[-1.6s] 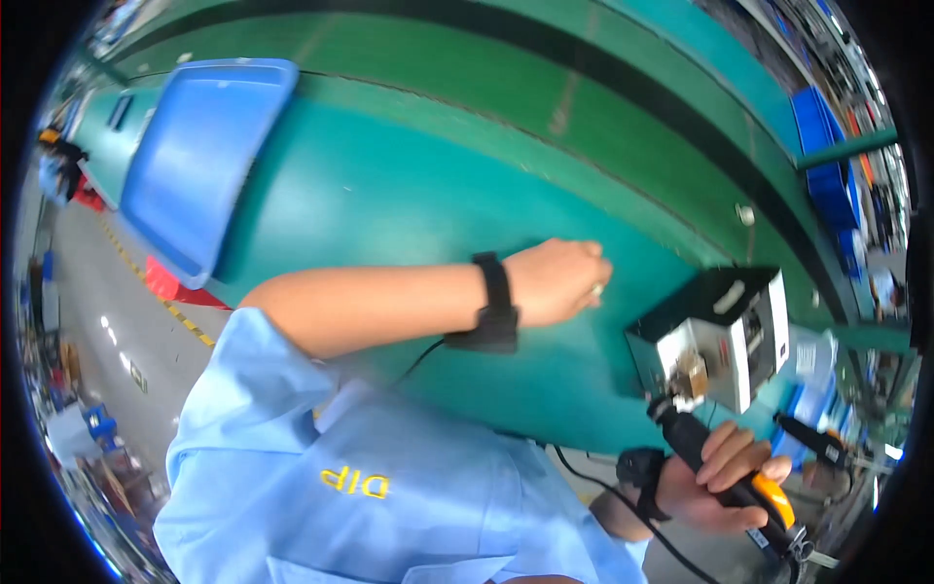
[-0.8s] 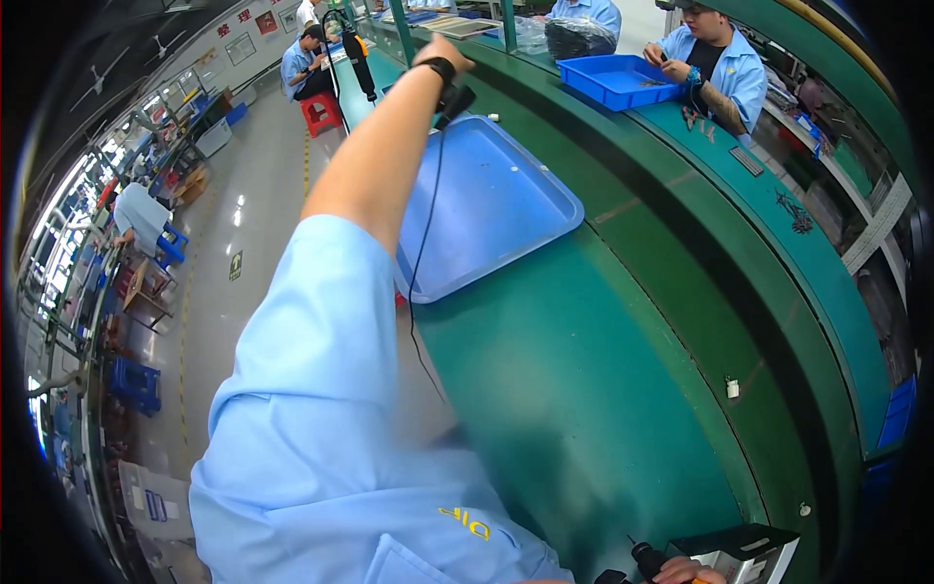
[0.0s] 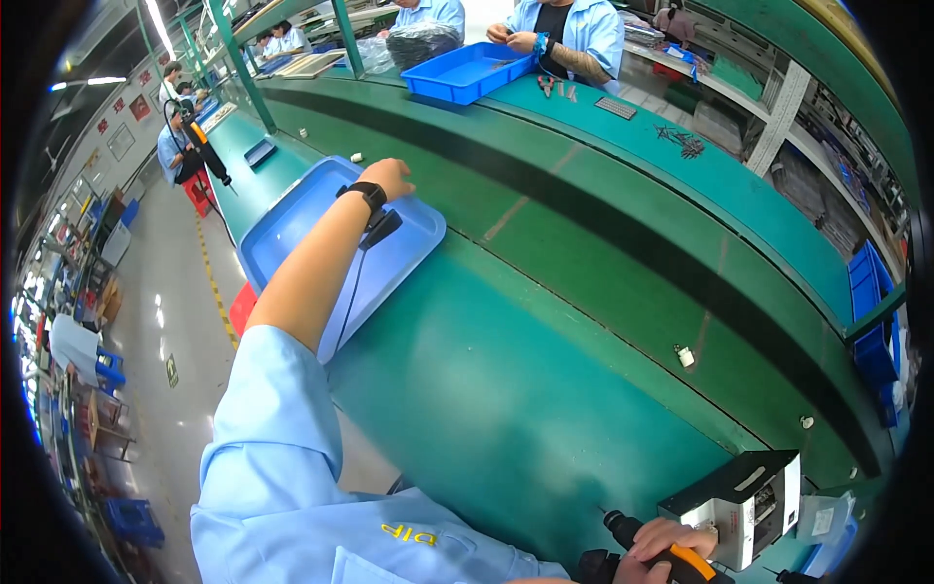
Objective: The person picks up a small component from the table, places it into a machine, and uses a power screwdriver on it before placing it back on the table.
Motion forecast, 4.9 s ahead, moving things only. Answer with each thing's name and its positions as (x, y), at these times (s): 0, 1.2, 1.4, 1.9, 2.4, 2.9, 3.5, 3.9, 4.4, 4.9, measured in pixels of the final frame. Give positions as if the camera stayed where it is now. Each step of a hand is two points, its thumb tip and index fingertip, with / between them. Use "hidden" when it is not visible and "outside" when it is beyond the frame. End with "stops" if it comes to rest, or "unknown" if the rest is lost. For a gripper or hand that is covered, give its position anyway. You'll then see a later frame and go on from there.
black and orange power screwdriver: (668, 553) (659, 462) (650, 468) (641, 480) outside outside outside (707, 555) (666, 543) (649, 519)
small white cylindrical component: (356, 158) (371, 169) (381, 176) (522, 219) (576, 481) (597, 483) (612, 497) (615, 495) (597, 484) (589, 474)
left hand: (408, 189)/(403, 173) (364, 178)/(366, 167) (378, 177)/(378, 173) (519, 232)/(525, 222) (579, 475)/(592, 475) (571, 484)/(604, 466) (587, 491)/(594, 477) (588, 481)/(595, 481) (586, 494)/(601, 487) (586, 496)/(598, 490)
right hand: (666, 566)/(689, 535) (654, 487)/(671, 461) (636, 479)/(650, 456) (630, 469)/(652, 452) (645, 582)/(672, 558) outside/(689, 562) outside/(735, 575) (741, 564)/(728, 536) (711, 560)/(700, 521) (676, 519)/(664, 493)

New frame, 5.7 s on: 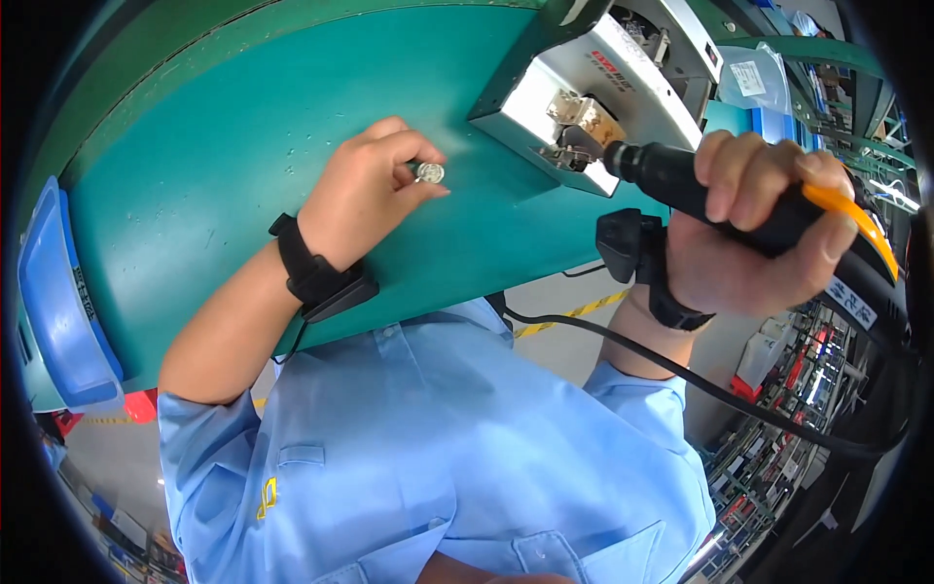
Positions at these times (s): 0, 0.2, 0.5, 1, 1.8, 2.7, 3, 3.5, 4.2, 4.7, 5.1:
black and orange power screwdriver: (759, 212) (750, 197) (715, 112) (580, 180) (672, 236) (794, 326) (815, 350) (798, 261) (708, 135) (609, 148) (567, 157)
small white cylindrical component: (429, 172) (438, 170) (363, 177) (254, 213) hidden hidden hidden hidden hidden hidden hidden
small white cylindrical component: hidden hidden hidden hidden hidden (55, 152) (160, 48) (417, 162) (407, 167) (384, 176) (383, 175)
left hand: (437, 190)/(436, 166) (432, 192)/(431, 167) (435, 191)/(433, 164) (447, 193)/(445, 170) outside unknown
right hand: (845, 263)/(810, 166) (836, 229)/(788, 142) (807, 77)/(740, 40) (685, 162)/(569, 83) (813, 312)/(765, 189) (805, 334)/(773, 239) (827, 375)/(800, 265) (870, 339)/(852, 204) (834, 116)/(753, 44) (746, 110)/(551, 8) (789, 274)/(614, 58)

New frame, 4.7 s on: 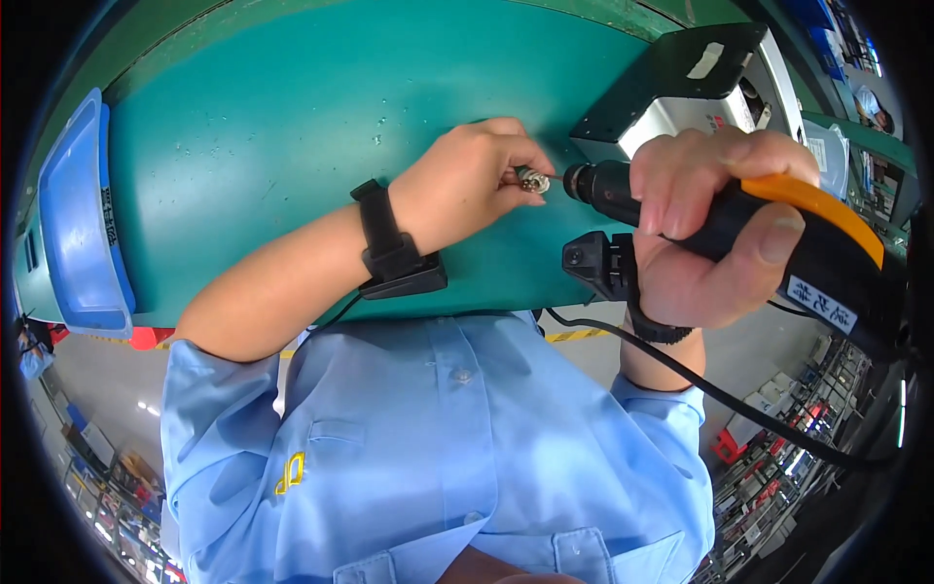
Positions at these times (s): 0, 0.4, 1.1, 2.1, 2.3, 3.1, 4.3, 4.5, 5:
black and orange power screwdriver: (744, 234) (708, 209) (730, 195) (814, 192) (765, 227) (713, 213) (687, 219) (689, 203) (730, 161)
small white cylindrical component: (534, 182) (533, 186) (538, 182) (541, 177) (541, 171) (508, 183) outside stops
left hand: (529, 195)/(543, 176) (535, 204)/(545, 186) (536, 201)/(543, 181) (525, 189)/(533, 169) (530, 192)/(540, 169) (534, 201)/(543, 185) (376, 283)/(375, 255) (346, 337)/(348, 326) (316, 309)/(313, 304)
right hand: (815, 238)/(733, 129) (815, 321)/(765, 187) (778, 199)/(701, 111) (868, 199)/(829, 145) (855, 242)/(802, 162) (754, 218)/(704, 176) (703, 182)/(747, 169) (677, 198)/(713, 168) (660, 174)/(683, 126)

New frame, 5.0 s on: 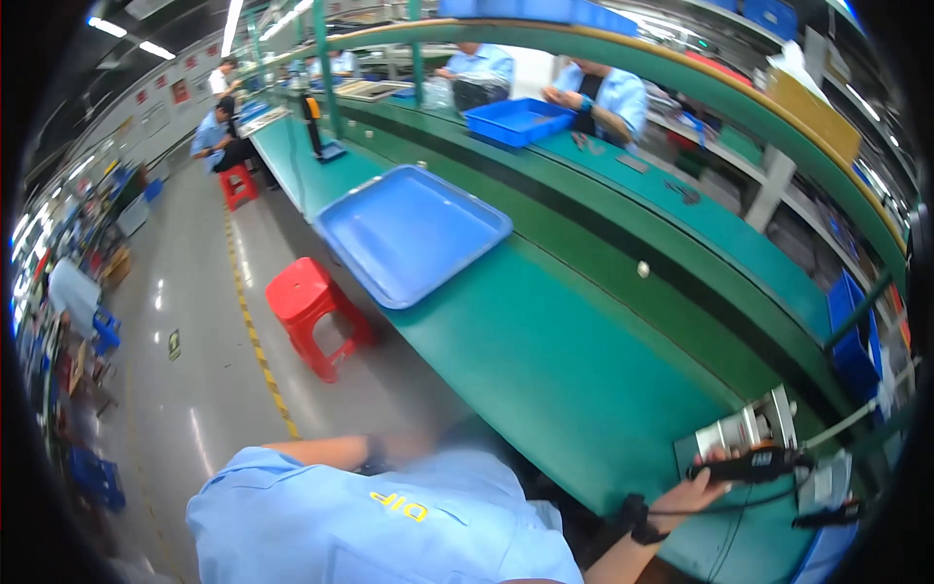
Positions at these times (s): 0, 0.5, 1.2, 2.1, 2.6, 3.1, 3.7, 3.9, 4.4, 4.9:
left hand: (424, 457)/(418, 455) (443, 462)/(430, 431) (425, 469)/(429, 438) (416, 478)/(428, 442) (416, 470)/(434, 445) (440, 454)/(455, 447) (723, 382)/(735, 366) (699, 321)/(707, 308) (675, 310)/(680, 298) (621, 320)/(628, 302)
right hand: (706, 470)/(728, 453) (693, 475)/(729, 451) (742, 534)/(771, 511) (757, 500)/(777, 459) (747, 508)/(775, 477) (736, 547)/(739, 524) (595, 459)/(636, 437) (586, 415)/(638, 390) (604, 374)/(648, 349) (771, 526)/(801, 524)

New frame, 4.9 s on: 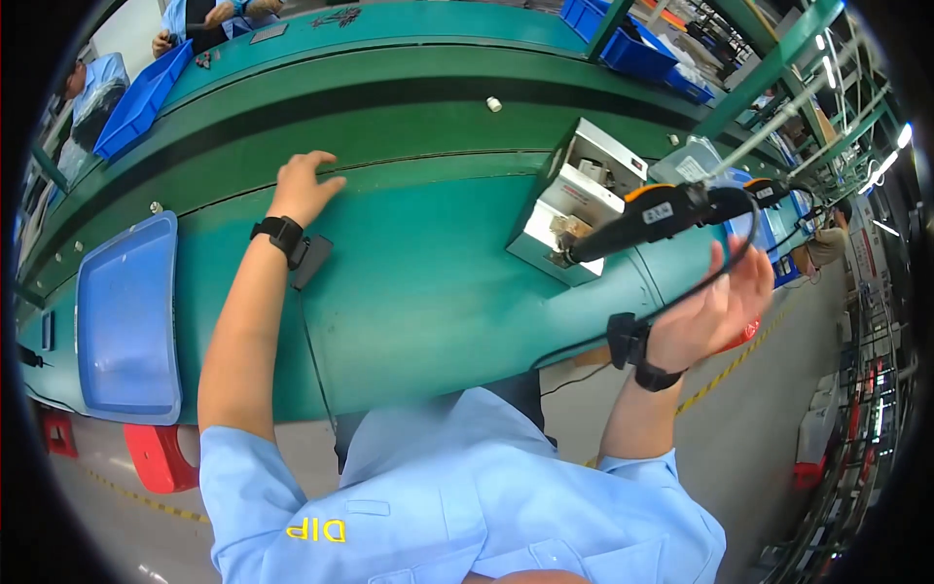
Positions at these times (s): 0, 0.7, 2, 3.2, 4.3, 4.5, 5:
black and orange power screwdriver: (649, 220) (591, 254) (629, 172) (521, 203) (531, 202) (521, 192) (665, 214)
small white cylindrical component: (156, 207) hidden (480, 280) (490, 291) (505, 297) (508, 298) (491, 298)
left hand: (340, 185)/(332, 162) (174, 208)/(165, 202) (481, 299)/(483, 282) (491, 300)/(496, 282) (499, 301)/(505, 281) (498, 300)/(504, 280) (495, 301)/(496, 283)
right hand: (723, 280)/(750, 252) (622, 265)/(616, 206) (665, 154)/(626, 153) (564, 206)/(526, 186) (575, 218)/(538, 193) (546, 193)/(526, 186) (752, 206)/(697, 164)

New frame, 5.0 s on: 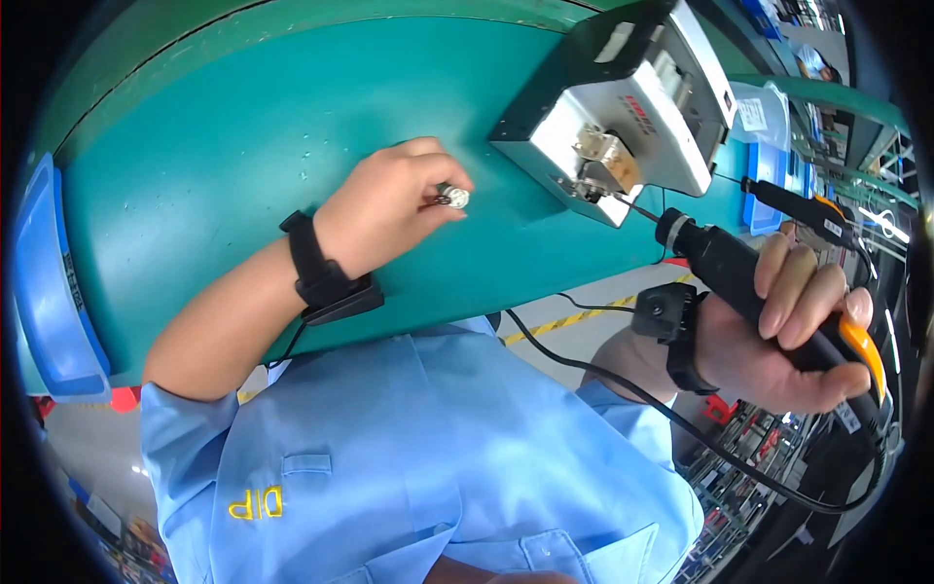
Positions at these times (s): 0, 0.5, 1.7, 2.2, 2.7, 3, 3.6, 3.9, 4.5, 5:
black and orange power screwdriver: (773, 304) (762, 258) (636, 225) (708, 265) (741, 293) (777, 299) (795, 250) (724, 234) (669, 240) (778, 292)
small white cylindrical component: (454, 196) (434, 198) (484, 195) outside outside outside hidden hidden hidden hidden
small white cylindrical component: hidden hidden hidden hidden (132, 65) (300, 27) (466, 211) (479, 205) stops
left hand: (458, 218)/(465, 194) (447, 215)/(454, 192) (464, 211)/(470, 188) outside unknown
right hand: (849, 401)/(857, 303) (831, 315)/(804, 220) (679, 262)/(603, 157) (814, 341)/(795, 247) (809, 368)/(805, 268) (836, 377)/(833, 266) (847, 295)/(802, 214) (817, 223)/(758, 161) (719, 229)/(647, 171) (849, 379)/(855, 270)

